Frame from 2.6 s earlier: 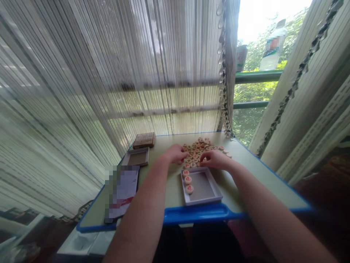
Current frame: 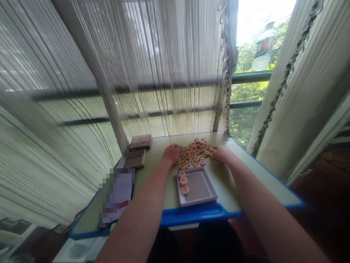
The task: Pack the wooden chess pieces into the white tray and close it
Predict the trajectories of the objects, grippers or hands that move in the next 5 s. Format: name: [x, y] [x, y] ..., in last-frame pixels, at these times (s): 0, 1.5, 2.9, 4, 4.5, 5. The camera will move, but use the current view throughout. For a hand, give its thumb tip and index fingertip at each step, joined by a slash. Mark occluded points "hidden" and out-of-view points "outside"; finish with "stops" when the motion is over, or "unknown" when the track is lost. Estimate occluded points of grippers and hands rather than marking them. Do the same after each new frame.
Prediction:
left hand: [178, 145]/[179, 149] [174, 158]/[178, 148] [160, 151]/[163, 148] [167, 164]/[170, 164] [176, 175]/[177, 173] [176, 175]/[177, 177]
right hand: [209, 153]/[209, 152] [213, 151]/[211, 148] [199, 183]/[196, 182] [188, 194]/[188, 192] [187, 196]/[189, 190] [185, 196]/[189, 190]

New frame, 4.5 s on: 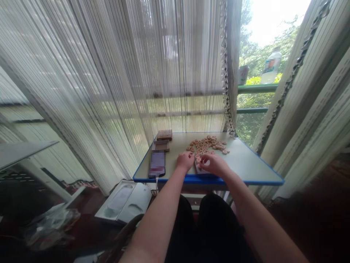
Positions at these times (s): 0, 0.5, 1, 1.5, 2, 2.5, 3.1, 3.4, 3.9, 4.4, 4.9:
left hand: [193, 155]/[193, 155] [192, 155]/[193, 157] [193, 155]/[193, 157] [193, 155]/[193, 157] [193, 155]/[193, 157] [192, 155]/[193, 157] [192, 155]/[193, 157] [192, 155]/[193, 156] [191, 155]/[193, 157] [191, 155]/[193, 157] [197, 142]/[199, 143]
right hand: [200, 165]/[202, 163] [199, 166]/[201, 164] [200, 165]/[202, 165] [204, 166]/[202, 168] [203, 166]/[201, 168] [203, 163]/[201, 165] [204, 161]/[200, 162] [202, 161]/[198, 160] [205, 165]/[202, 165] [205, 164]/[202, 164] [222, 140]/[218, 140]

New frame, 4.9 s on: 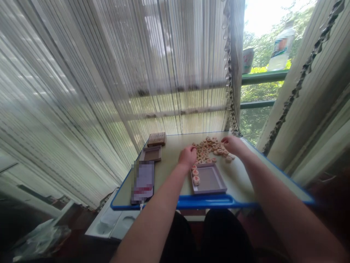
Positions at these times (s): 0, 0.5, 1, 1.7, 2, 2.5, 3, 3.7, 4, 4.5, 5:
left hand: [195, 150]/[198, 149] [204, 144]/[205, 143] [199, 136]/[199, 145] [200, 139]/[197, 146] [194, 137]/[193, 145] [195, 138]/[194, 145] [189, 144]/[192, 143] [189, 174]/[191, 170] [187, 176]/[191, 169] [191, 181]/[193, 172] [195, 187]/[194, 173]
right hand: [225, 145]/[221, 144] [223, 151]/[225, 150] [224, 160]/[225, 160] [222, 161]/[219, 159] [222, 159]/[217, 158] [215, 156]/[214, 156] [209, 159]/[207, 157] [210, 183]/[210, 179] [209, 188]/[207, 186] [215, 181]/[210, 183] [214, 182]/[211, 185]

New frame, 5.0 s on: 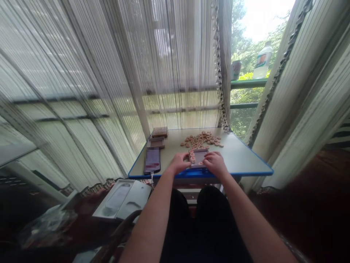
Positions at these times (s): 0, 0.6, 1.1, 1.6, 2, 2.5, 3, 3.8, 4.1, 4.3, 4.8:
round wooden chess piece with red character: [201, 163] [199, 163] [197, 163] [195, 163] stops
left hand: [191, 164]/[190, 155] [194, 169]/[190, 151] [194, 170]/[190, 152] [194, 169]/[191, 153] [195, 169]/[190, 153] [194, 168]/[191, 154] [194, 168]/[191, 154] [188, 146]/[189, 149] [191, 135]/[192, 134] [195, 131]/[196, 130] [200, 137]/[198, 137]
right hand: [205, 159]/[202, 163] [204, 160]/[202, 163] [202, 159]/[200, 162] [199, 161]/[199, 164] [199, 162]/[198, 164] [199, 165]/[197, 166] [198, 166]/[196, 165] [204, 152]/[200, 151] [206, 134]/[203, 132] [203, 135]/[203, 134] [203, 136]/[203, 137]

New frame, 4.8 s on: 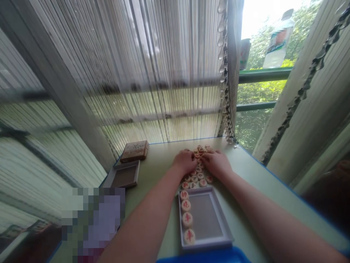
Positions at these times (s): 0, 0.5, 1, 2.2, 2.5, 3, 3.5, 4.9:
left hand: [197, 159]/[195, 158] [195, 158]/[193, 155] [183, 155]/[188, 151] [191, 155]/[194, 154] [191, 155]/[194, 153] [211, 166]/[212, 163] [208, 164]/[209, 163] [210, 165]/[206, 166]
right hand: [202, 158]/[202, 159] [204, 157]/[204, 158] [207, 159]/[207, 159] [210, 170]/[204, 167] [210, 173]/[203, 168] [213, 169]/[210, 168] [214, 165]/[210, 166] [218, 168]/[217, 166]

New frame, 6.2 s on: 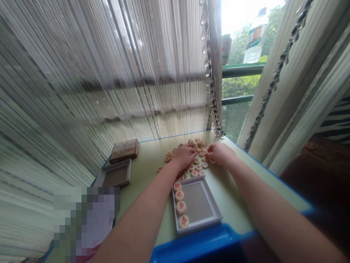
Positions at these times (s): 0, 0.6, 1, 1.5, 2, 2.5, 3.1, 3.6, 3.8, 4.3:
right hand: [207, 153]/[209, 154] [205, 153]/[207, 154] [201, 160]/[205, 159] [202, 155]/[205, 160] [210, 164]/[203, 163] [202, 162]/[204, 165] [206, 152]/[205, 153] [205, 153]/[204, 153] stops

